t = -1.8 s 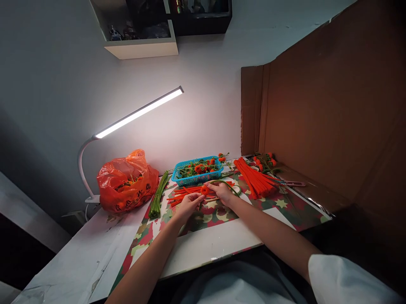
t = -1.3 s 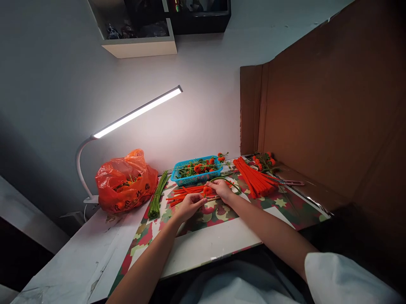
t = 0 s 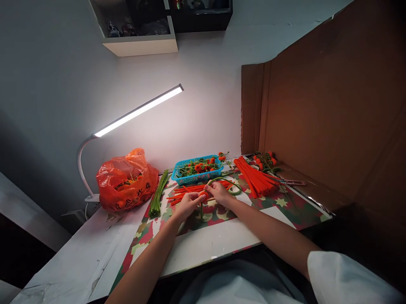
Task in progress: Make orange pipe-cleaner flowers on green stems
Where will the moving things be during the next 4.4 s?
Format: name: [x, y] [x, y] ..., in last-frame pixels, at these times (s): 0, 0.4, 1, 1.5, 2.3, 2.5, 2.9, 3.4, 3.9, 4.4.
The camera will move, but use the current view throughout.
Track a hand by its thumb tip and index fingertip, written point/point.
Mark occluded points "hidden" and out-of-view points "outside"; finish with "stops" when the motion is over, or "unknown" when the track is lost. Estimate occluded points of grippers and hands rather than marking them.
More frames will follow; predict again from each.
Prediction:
left hand: [206, 195]/[205, 203] [206, 195]/[204, 204] [209, 200]/[205, 206] [210, 202]/[205, 208] [208, 201]/[205, 204] [209, 201]/[204, 205] [208, 199]/[205, 202] [197, 191]/[197, 187] [195, 188]/[191, 188] [197, 189]/[192, 189]
right hand: [203, 186]/[206, 189] [203, 184]/[207, 188] [206, 181]/[206, 184] [204, 180]/[206, 185] [204, 184]/[206, 188] [204, 185]/[207, 189] [203, 183]/[205, 187] [204, 194]/[205, 193] [202, 190]/[205, 188] [206, 186]/[208, 184]

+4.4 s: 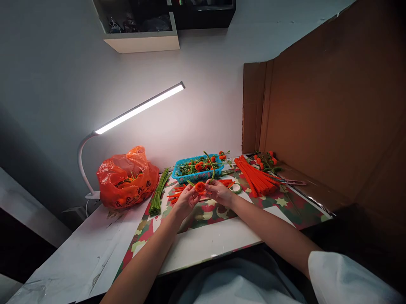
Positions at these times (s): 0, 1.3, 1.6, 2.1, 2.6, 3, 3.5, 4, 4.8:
orange pipe-cleaner flower with green stem: [200, 187] [199, 186] [200, 187] [201, 199] [202, 190] [203, 189] [200, 189] [197, 193] [202, 188]
left hand: [197, 187]/[192, 188] [196, 187]/[196, 185] [197, 188]/[198, 187] [200, 198]/[202, 196] [204, 190]/[206, 193] [204, 191]/[207, 197] [202, 188]/[201, 197] [199, 187]/[196, 196] [199, 185]/[196, 196]
right hand: [206, 185]/[208, 183] [203, 189]/[207, 186] [205, 188]/[207, 185] [206, 200]/[207, 194] [204, 192]/[206, 193] [202, 194]/[205, 192] [200, 190]/[201, 189] [197, 193]/[197, 193] [205, 189]/[201, 192]

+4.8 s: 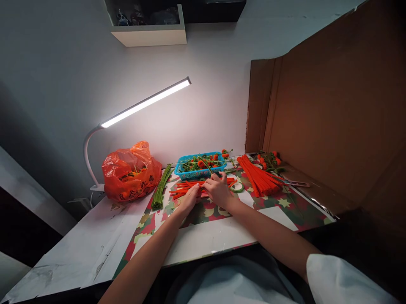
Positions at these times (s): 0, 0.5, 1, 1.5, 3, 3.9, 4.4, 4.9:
left hand: [201, 182]/[197, 193] [202, 185]/[201, 194] [202, 187]/[207, 192] [199, 186]/[201, 189] [206, 192]/[205, 187] [209, 198]/[210, 189] [204, 190]/[202, 185] [202, 186]/[203, 181]
right hand: [207, 187]/[203, 189] [204, 191]/[208, 195] [202, 187]/[205, 194] [205, 189]/[207, 195] [203, 189]/[204, 195] [205, 196]/[203, 198] [206, 183]/[204, 187] [205, 188]/[209, 193]

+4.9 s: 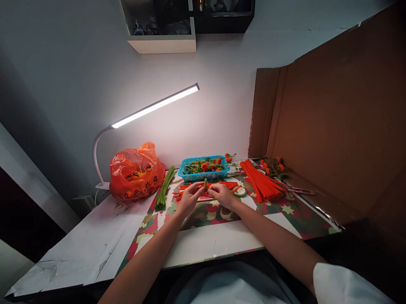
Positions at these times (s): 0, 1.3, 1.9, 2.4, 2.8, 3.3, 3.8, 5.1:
left hand: [205, 188]/[206, 184] [208, 191]/[206, 191] [208, 194]/[207, 196] [209, 194]/[207, 195] [208, 192]/[208, 194] [210, 193]/[209, 194] [207, 188]/[204, 187] [206, 186]/[204, 191]
right hand: [208, 191]/[211, 196] [208, 193]/[210, 194] [208, 199]/[207, 202] [209, 198]/[207, 202] [211, 195]/[210, 196] [209, 194]/[210, 195] [208, 190]/[210, 189] [207, 190]/[206, 193]

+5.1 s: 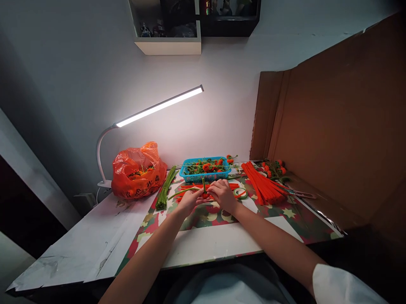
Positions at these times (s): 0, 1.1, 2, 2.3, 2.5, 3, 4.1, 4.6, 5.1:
orange pipe-cleaner flower with green stem: [205, 193] [208, 186] [206, 184] [206, 187] [206, 188] [208, 187] stops
left hand: [207, 187]/[205, 192] [206, 187]/[204, 191] [205, 184]/[203, 188] [206, 185]/[204, 190] [207, 186]/[205, 189] [206, 187]/[208, 183] [205, 186]/[206, 184] stops
right hand: [208, 191]/[207, 194] [211, 186]/[209, 188] [210, 184]/[211, 192] [208, 190]/[211, 195] [206, 192]/[210, 189] [210, 187]/[209, 187] [210, 189]/[210, 189] [209, 190]/[210, 195] [211, 186]/[211, 184]

